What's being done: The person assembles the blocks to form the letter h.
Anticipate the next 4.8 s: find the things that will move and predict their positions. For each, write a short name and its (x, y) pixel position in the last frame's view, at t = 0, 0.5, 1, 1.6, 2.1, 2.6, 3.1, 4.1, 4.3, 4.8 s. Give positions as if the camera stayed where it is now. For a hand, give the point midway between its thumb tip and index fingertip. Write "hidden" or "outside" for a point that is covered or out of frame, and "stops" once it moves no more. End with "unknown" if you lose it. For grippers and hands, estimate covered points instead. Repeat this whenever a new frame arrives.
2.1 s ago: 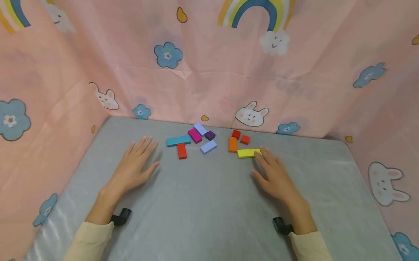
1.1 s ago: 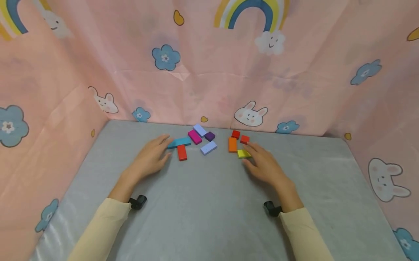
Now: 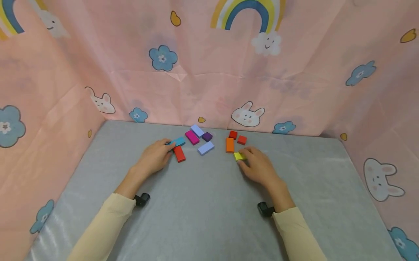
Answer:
long sky-blue block: (177, 142) (170, 147) (162, 163) (161, 166) (161, 172) (165, 182) (178, 201) (189, 230) stops
long yellow block: (240, 156) (242, 156) (241, 159) (243, 158) (242, 158) (240, 159) (230, 163) (203, 178) (200, 180) (195, 186)
left hand: (180, 148) (173, 152) (171, 160) (172, 165) (172, 171) (175, 180) (189, 200) (200, 228) (200, 229) (199, 233)
right hand: (244, 157) (246, 156) (243, 160) (248, 158) (247, 159) (246, 160) (235, 163) (207, 178) (205, 180) (199, 186)

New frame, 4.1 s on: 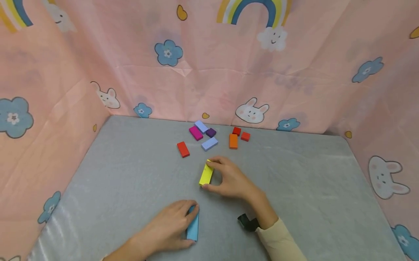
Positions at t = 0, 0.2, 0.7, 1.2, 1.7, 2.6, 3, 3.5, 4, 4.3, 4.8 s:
long yellow block: (207, 173) (204, 176) (200, 181) (195, 188) stops
left hand: (203, 222) (204, 223) (203, 227) (202, 227) (202, 226) (202, 226) (202, 221) (203, 204) stops
right hand: (211, 174) (209, 176) (203, 181) (199, 189) (198, 190) (199, 189) (199, 188) (205, 178) (213, 171) stops

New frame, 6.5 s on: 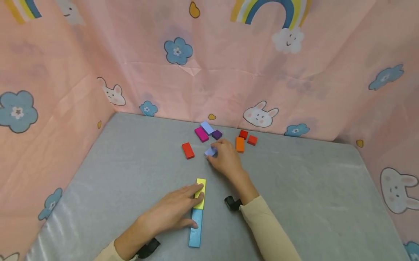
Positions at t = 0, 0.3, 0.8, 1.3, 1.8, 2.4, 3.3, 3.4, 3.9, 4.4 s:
lavender-blue block: (211, 152) (211, 153) (204, 164) (204, 169) stops
right hand: (215, 151) (214, 153) (208, 165) (208, 170) (207, 172) (207, 171) (206, 170) (207, 167) (205, 164) (201, 159)

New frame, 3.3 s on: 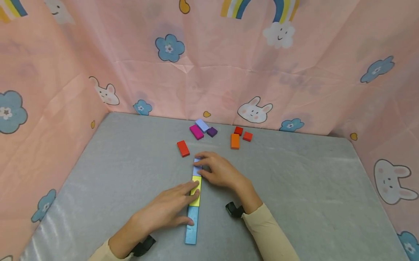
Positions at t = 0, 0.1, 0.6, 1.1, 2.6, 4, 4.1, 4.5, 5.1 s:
red rectangular block: (183, 149) (183, 149) (183, 149) (183, 149) (182, 153) (199, 151) stops
right hand: (202, 167) (202, 164) (200, 162) (196, 157) (186, 151) (203, 152) stops

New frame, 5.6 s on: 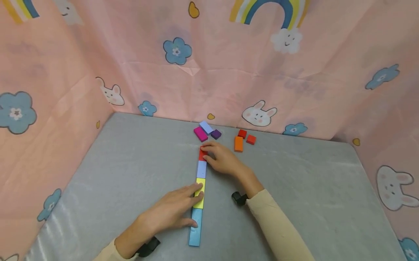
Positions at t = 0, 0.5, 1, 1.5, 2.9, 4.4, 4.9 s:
magenta block: (200, 133) (200, 133) (198, 134) (200, 136) (216, 154) (236, 212) (238, 227)
right hand: (208, 152) (206, 141) (203, 136) (204, 137) (219, 154) (237, 213) (239, 228)

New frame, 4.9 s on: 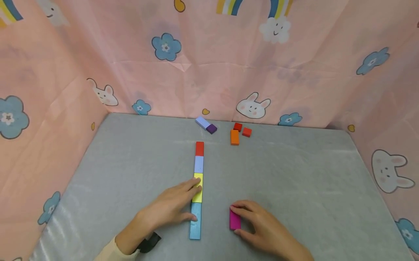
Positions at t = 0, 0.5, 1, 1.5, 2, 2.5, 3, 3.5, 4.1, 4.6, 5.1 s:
magenta block: (235, 219) (237, 223) (238, 225) stops
right hand: (236, 219) (239, 224) (239, 227) (239, 228) (239, 226) (241, 227) (245, 212) (244, 191) (242, 170) (237, 153) (234, 144)

